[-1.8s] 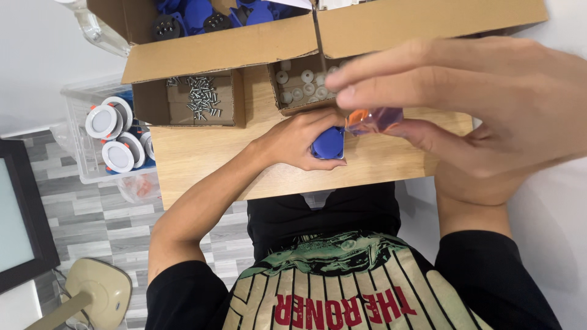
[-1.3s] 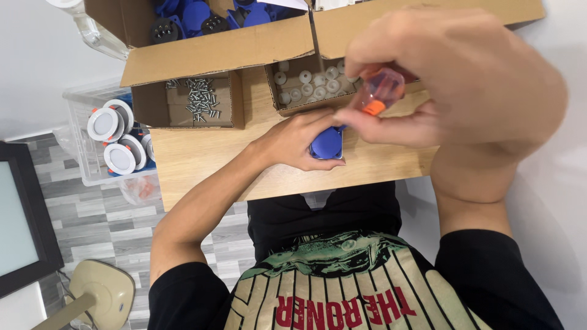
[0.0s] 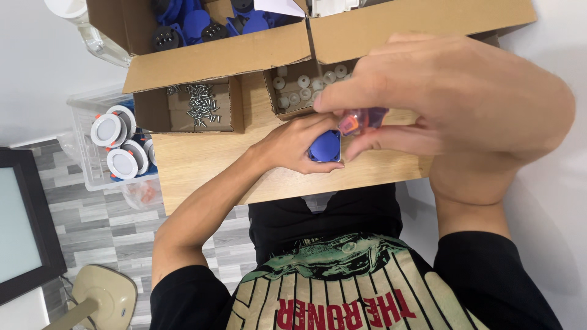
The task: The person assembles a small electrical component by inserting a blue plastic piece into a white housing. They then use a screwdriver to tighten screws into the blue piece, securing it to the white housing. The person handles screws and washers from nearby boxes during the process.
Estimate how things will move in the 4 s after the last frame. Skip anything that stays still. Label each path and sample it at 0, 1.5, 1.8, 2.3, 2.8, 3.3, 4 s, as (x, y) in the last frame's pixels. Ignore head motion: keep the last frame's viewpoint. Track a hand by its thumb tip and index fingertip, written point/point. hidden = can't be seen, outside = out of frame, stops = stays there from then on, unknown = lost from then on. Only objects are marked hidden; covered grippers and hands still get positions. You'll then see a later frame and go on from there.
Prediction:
orange-handled screwdriver: (358, 121) (355, 62) (242, 74) (232, 86) (244, 69) (371, 104) (405, 198)
blue socket in white housing: (325, 147) (346, 146) (343, 148) (341, 146) stops
small silver screw: hidden hidden hidden hidden hidden (225, 131) (274, 198)
left hand: (341, 168)/(339, 133) (361, 161)/(360, 122) (357, 163)/(352, 135) (354, 164)/(349, 131) (355, 167)/(352, 128) (297, 197)/(289, 180) (283, 201)/(273, 184)
right hand: (348, 146)/(329, 112) (331, 73)/(311, 13) (241, 92)/(237, 55) (234, 99)/(227, 70) (243, 82)/(241, 45) (381, 113)/(429, 72) (428, 205)/(464, 187)

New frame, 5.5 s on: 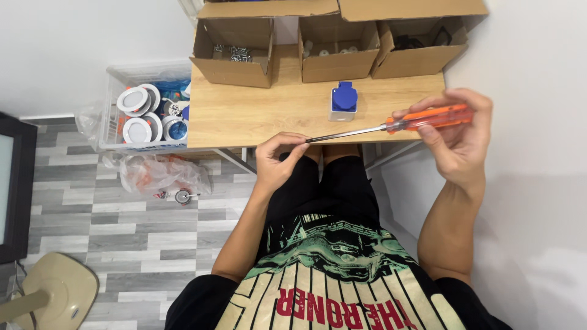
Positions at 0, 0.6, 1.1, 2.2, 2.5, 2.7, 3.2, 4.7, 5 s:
orange-handled screwdriver: (408, 122) (433, 46) (422, 43) (411, 42) (411, 35) (401, 47) (400, 51) (405, 55) (403, 61)
small silver screw: (306, 141) (362, 92) (361, 90) (362, 82) (367, 66) (364, 68) (361, 69) (359, 65) (359, 72)
left hand: (307, 145)/(305, 142) (344, 107)/(353, 85) (347, 115)/(352, 79) (341, 115)/(347, 79) (342, 115)/(347, 79) (342, 115)/(347, 81) (343, 116)/(347, 81) (347, 118)/(348, 84) (348, 116)/(347, 84)
right hand: (424, 125)/(447, 98) (441, 42)/outside (425, 40)/outside (384, 58)/(419, 2) (411, 49)/outside (401, 59)/(412, 3) (386, 61)/(416, 7) (405, 75)/(412, 17) (383, 82)/(412, 28)

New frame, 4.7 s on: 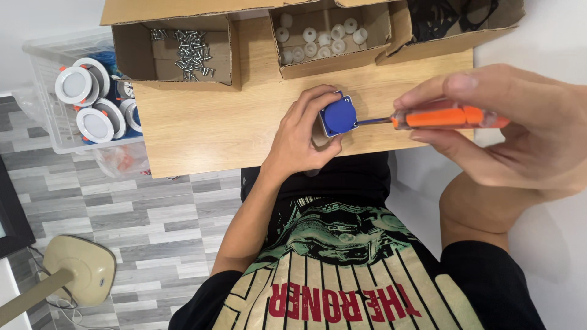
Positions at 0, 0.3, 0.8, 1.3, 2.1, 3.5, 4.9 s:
orange-handled screwdriver: (427, 118) (422, 114) (427, 112) (432, 112) (423, 126) (416, 137) (430, 128)
right hand: (423, 130)/(449, 78) (389, 130)/(444, 75) (429, 130)/(458, 78) (431, 124)/(443, 72) (437, 131)/(461, 108) (443, 154)/(421, 148) (397, 149)/(444, 116)

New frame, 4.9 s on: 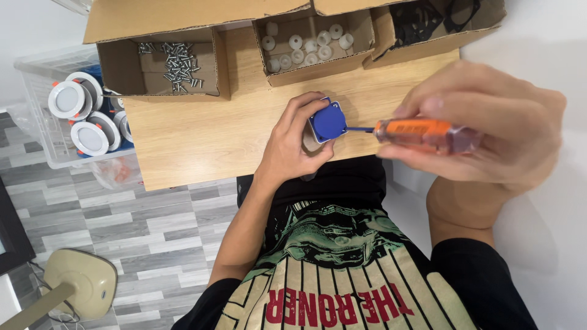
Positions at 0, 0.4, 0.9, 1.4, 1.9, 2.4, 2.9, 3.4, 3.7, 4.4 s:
orange-handled screwdriver: (413, 133) (405, 128) (405, 123) (401, 125) (405, 109) (410, 120) (409, 118) (418, 105) (420, 97) (276, 48)
blue socket in white housing: (327, 123) (328, 123) (329, 124) (328, 127) (331, 129) (331, 134) (330, 137) (332, 134) (333, 132) (326, 127)
small silver screw: (344, 129) (345, 129) (347, 129) (352, 132) (358, 141) (360, 168) (350, 164) (339, 144) hidden hidden
left hand: (334, 140)/(326, 103) (332, 140)/(326, 103) (336, 141)/(327, 104) (341, 144)/(326, 106) (344, 153)/(326, 111) (350, 158)/(322, 119) (352, 153)/(318, 121) (350, 157)/(320, 120) (349, 156)/(320, 118) (347, 144)/(321, 112)
right hand: (382, 153)/(425, 121) (351, 143)/(416, 106) (393, 138)/(401, 106) (415, 131)/(409, 97) (376, 129)/(421, 66) (367, 116)/(434, 79) (375, 102)/(451, 83) (399, 91)/(497, 49) (433, 94)/(431, 81) (293, 64)/(300, 52)

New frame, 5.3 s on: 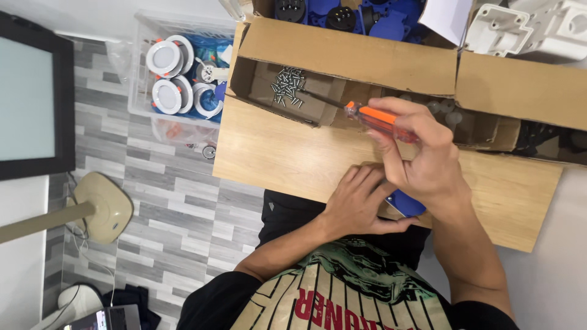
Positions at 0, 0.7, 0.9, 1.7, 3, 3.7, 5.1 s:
orange-handled screwdriver: (369, 116) (366, 112) (370, 115) (468, 210) (470, 236) (559, 299) (535, 278)
blue socket in white housing: (404, 203) (403, 203) (403, 204) (399, 203) (399, 203) (401, 204) (394, 210)
small silver screw: hidden hidden hidden (340, 162) (349, 192) (415, 238) (441, 249)
left hand: (415, 218)/(397, 179) (415, 218)/(403, 180) (412, 221)/(400, 183) (335, 187)/(327, 155) (351, 195)/(351, 190) (392, 220)/(419, 206) (404, 231)/(413, 195)
right hand: (375, 133)/(389, 127) (359, 122)/(387, 116) (365, 121)/(397, 115) (499, 224)/(536, 227) (494, 255)/(530, 256) outside (515, 275)/outside

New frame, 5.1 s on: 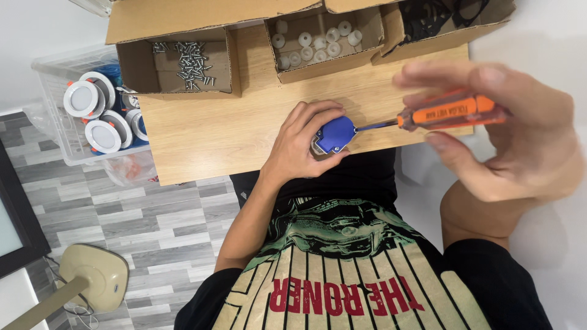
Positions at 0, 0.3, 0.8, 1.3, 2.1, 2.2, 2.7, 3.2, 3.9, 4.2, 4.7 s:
orange-handled screwdriver: (436, 114) (436, 115) (430, 126) (427, 133) (423, 127) (423, 127) (418, 132) (418, 126) (407, 140) (408, 139) (412, 138)
right hand: (433, 130)/(478, 74) (426, 133)/(469, 72) (393, 154)/(463, 89) (416, 157)/(457, 105) (429, 149)/(453, 99) (413, 148)/(449, 99) (389, 142)/(440, 105) (401, 144)/(447, 105) (417, 137)/(428, 139) (376, 153)/(419, 133) (350, 150)/(427, 126)

